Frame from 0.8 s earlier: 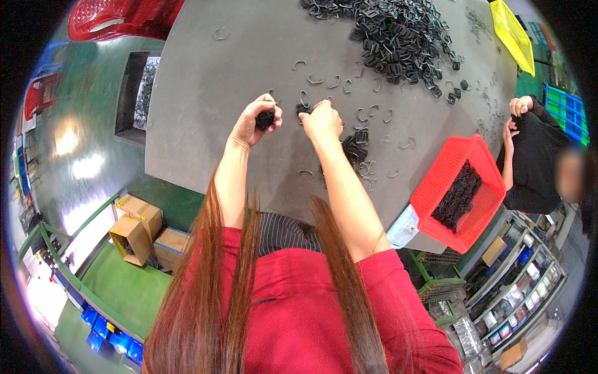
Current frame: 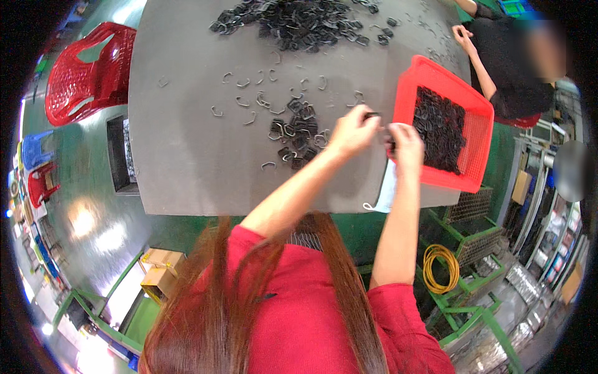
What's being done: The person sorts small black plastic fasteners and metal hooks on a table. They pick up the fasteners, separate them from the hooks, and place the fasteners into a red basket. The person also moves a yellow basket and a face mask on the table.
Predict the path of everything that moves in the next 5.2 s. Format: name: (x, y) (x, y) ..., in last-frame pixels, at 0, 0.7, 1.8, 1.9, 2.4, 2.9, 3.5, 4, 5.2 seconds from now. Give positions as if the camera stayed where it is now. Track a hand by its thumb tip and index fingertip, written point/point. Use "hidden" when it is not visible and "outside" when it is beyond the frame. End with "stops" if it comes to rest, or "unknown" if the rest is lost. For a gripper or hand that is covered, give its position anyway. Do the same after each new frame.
bunch of black plastic fasteners: hidden (284, 107) (305, 125) (288, 124) (225, 128) (244, 103) (219, 124) (285, 148) (312, 161)
bunch of black plastic fasteners: hidden (304, 108) (362, 128) (359, 133) (309, 129) (255, 87) (284, 98) (304, 141) (431, 142)
left hand: (377, 119)/(373, 118) (290, 106)/(283, 103) (308, 129)/(300, 125) (291, 126)/(287, 126) (227, 116)/(233, 114) (252, 103)/(240, 105) (218, 111)/(222, 114) (284, 145)/(279, 146) (317, 165)/(311, 159)
right hand: (391, 126)/(390, 127) (301, 109)/(314, 105) (361, 120)/(359, 120) (352, 119)/(348, 122) (309, 128)/(315, 127) (255, 91)/(267, 87) (283, 92)/(290, 92) (301, 145)/(308, 140) (422, 136)/(424, 138)

